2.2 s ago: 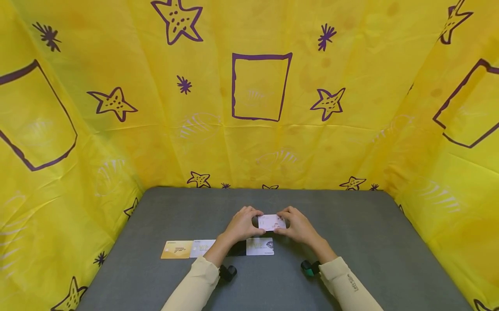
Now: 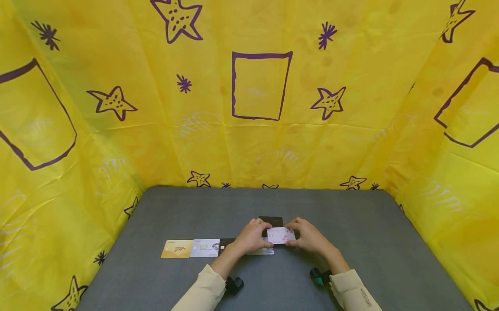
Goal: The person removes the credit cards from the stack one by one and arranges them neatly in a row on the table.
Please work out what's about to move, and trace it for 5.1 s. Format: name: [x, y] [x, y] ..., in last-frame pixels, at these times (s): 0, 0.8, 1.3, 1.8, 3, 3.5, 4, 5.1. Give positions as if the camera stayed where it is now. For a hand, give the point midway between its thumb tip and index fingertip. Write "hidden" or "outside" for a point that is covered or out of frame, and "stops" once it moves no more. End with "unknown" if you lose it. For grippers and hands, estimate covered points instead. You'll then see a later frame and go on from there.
pale pink credit card: [281, 235] [283, 245] stops
left hand: [270, 240] [272, 248] stops
right hand: [284, 238] [287, 247] stops

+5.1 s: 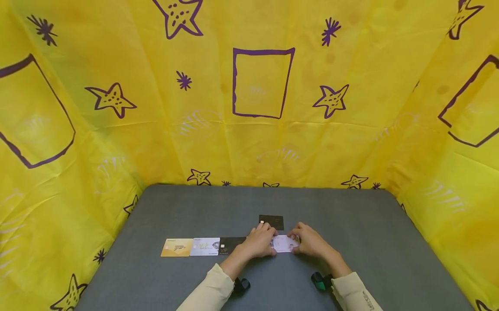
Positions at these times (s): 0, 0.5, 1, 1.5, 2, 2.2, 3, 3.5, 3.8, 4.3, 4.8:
left hand: [275, 248] [273, 235] [264, 221] [264, 224] stops
right hand: [288, 247] [287, 234] [281, 222] [275, 225] stops

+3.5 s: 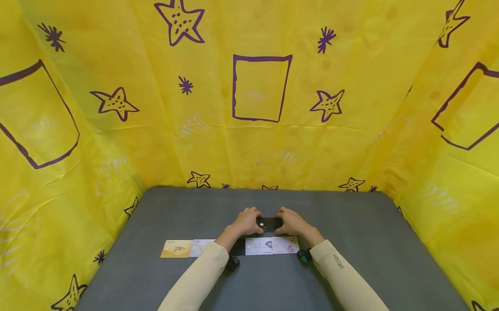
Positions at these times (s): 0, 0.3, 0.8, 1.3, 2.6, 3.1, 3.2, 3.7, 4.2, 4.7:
black credit card: [270, 224] [270, 223] [270, 223] [271, 223] [284, 226] [291, 226] [292, 226] [300, 230] [305, 235] [308, 239]
left hand: [261, 227] [261, 227] [261, 227] [261, 227] [276, 229] [282, 229] [284, 229] [291, 234] [295, 238] [298, 242]
right hand: [272, 228] [272, 228] [272, 227] [272, 227] [288, 228] [295, 229] [296, 228] [305, 233] [309, 237] [312, 242]

